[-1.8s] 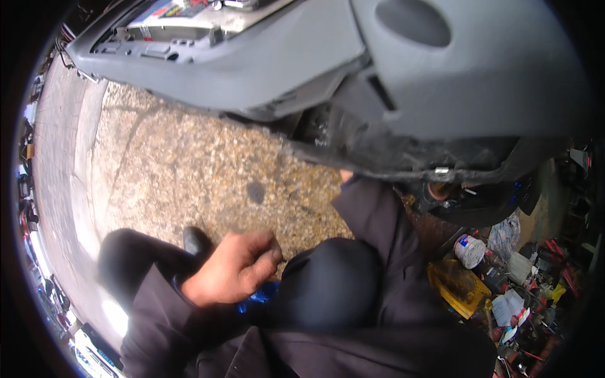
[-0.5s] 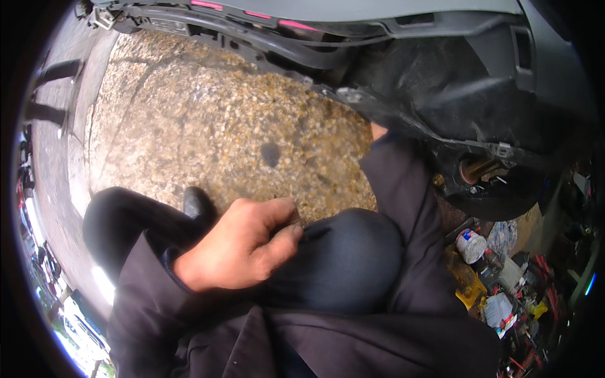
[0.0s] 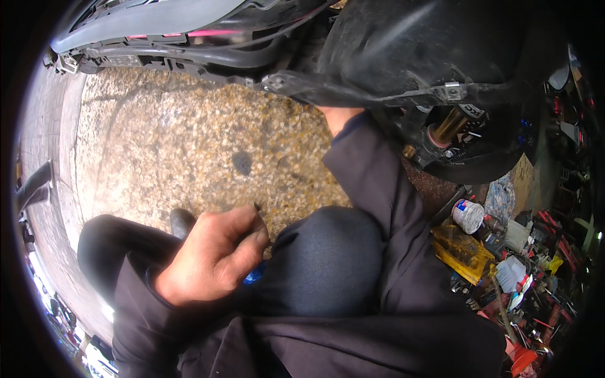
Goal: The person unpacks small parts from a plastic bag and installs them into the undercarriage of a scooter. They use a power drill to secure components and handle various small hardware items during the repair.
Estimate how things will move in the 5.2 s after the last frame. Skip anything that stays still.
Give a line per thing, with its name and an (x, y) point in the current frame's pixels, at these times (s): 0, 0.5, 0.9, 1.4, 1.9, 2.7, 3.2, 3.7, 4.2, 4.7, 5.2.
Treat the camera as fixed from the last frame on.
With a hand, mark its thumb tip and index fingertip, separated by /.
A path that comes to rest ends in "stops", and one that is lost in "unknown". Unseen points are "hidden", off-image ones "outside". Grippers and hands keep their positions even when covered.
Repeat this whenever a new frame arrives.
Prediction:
black plastic inner fender panel: (402, 55) (394, 59) (389, 78) (385, 68) (372, 54) (382, 44) (390, 39) (396, 45) (389, 77) (433, 54) (433, 54)
left hand: (262, 238)/(260, 249) (265, 243)/(263, 250) (275, 237)/(266, 243) (259, 241)/(239, 258) (269, 285)/(240, 293) (222, 320)/(228, 326) (229, 334)/(234, 338) (168, 332)/(181, 341) unknown
right hand: (345, 59)/(327, 51) (328, 64)/(315, 53) (331, 86)/(317, 86) (322, 112)/(321, 92) (321, 102)/(326, 84) (352, 78)/(353, 75) (358, 71)/(361, 73) (360, 78)/(364, 76) (350, 103)/(352, 100) (439, 171)/(460, 140) (422, 168)/(456, 142)

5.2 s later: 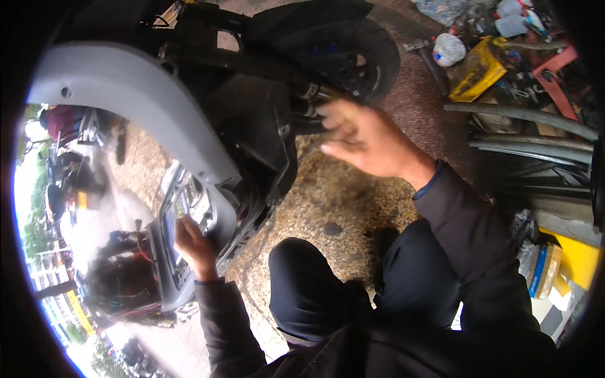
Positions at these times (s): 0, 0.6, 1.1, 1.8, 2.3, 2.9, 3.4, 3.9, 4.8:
blue plastic bag: hidden hidden hidden hidden hidden hidden (431, 261) (409, 267) (372, 261)
black plastic inner fender panel: (260, 142) (242, 129) (241, 140) (222, 130) (208, 150) (251, 143) stops
left hand: (185, 217)/(193, 227) (186, 225)/(195, 229) (193, 228)/(198, 230) (178, 223)/(189, 226) (191, 215)/(195, 215) (188, 213)/(200, 224) (184, 209)/(197, 223) (185, 208)/(186, 200) (173, 221)/(156, 224)
right hand: (325, 152)/(322, 117) (274, 137)/(267, 86) (269, 134)/(264, 83) (251, 125)/(237, 79) (236, 135)/(222, 88) (327, 113)/(330, 77) (445, 287)/(450, 285) (413, 273)/(426, 261) (302, 256)/(300, 257)

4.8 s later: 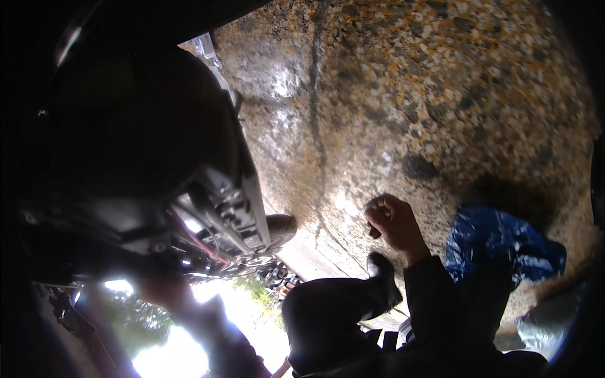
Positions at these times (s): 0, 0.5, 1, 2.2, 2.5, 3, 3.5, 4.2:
left hand: (144, 244)/(142, 245) (131, 265)/(135, 228) (119, 285)/(121, 254) (117, 296)/(116, 271) (118, 292)/(120, 266) (128, 264)/(132, 258) (135, 234)/(145, 235) (154, 262)/(174, 266)
right hand: (366, 213)/(367, 211) (346, 233)/(342, 226) (349, 225)/(345, 221) (347, 229)/(342, 227) (343, 227)/(341, 225) (333, 242)/(331, 234) (389, 261)/(395, 251) (403, 289)/(414, 283)

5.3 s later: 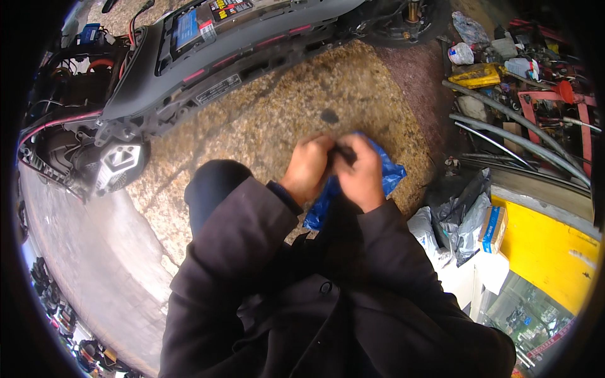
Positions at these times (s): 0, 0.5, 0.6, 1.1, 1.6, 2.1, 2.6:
small dark metal fastener: (340, 150) (342, 166) (339, 165) (336, 146) (334, 158) (312, 183) (317, 204)
left hand: (330, 142)/(337, 142) (333, 155)/(339, 163) (332, 156)/(337, 164) (330, 139)/(336, 149) (332, 152)/(335, 160) (306, 173)/(310, 182) (317, 220)/(329, 214)
right hand: (334, 154)/(338, 146) (336, 169)/(341, 164) (337, 170)/(339, 166) (341, 152)/(340, 148) (334, 163)/(337, 159) (318, 186)/(315, 178) (313, 197)/(309, 195)

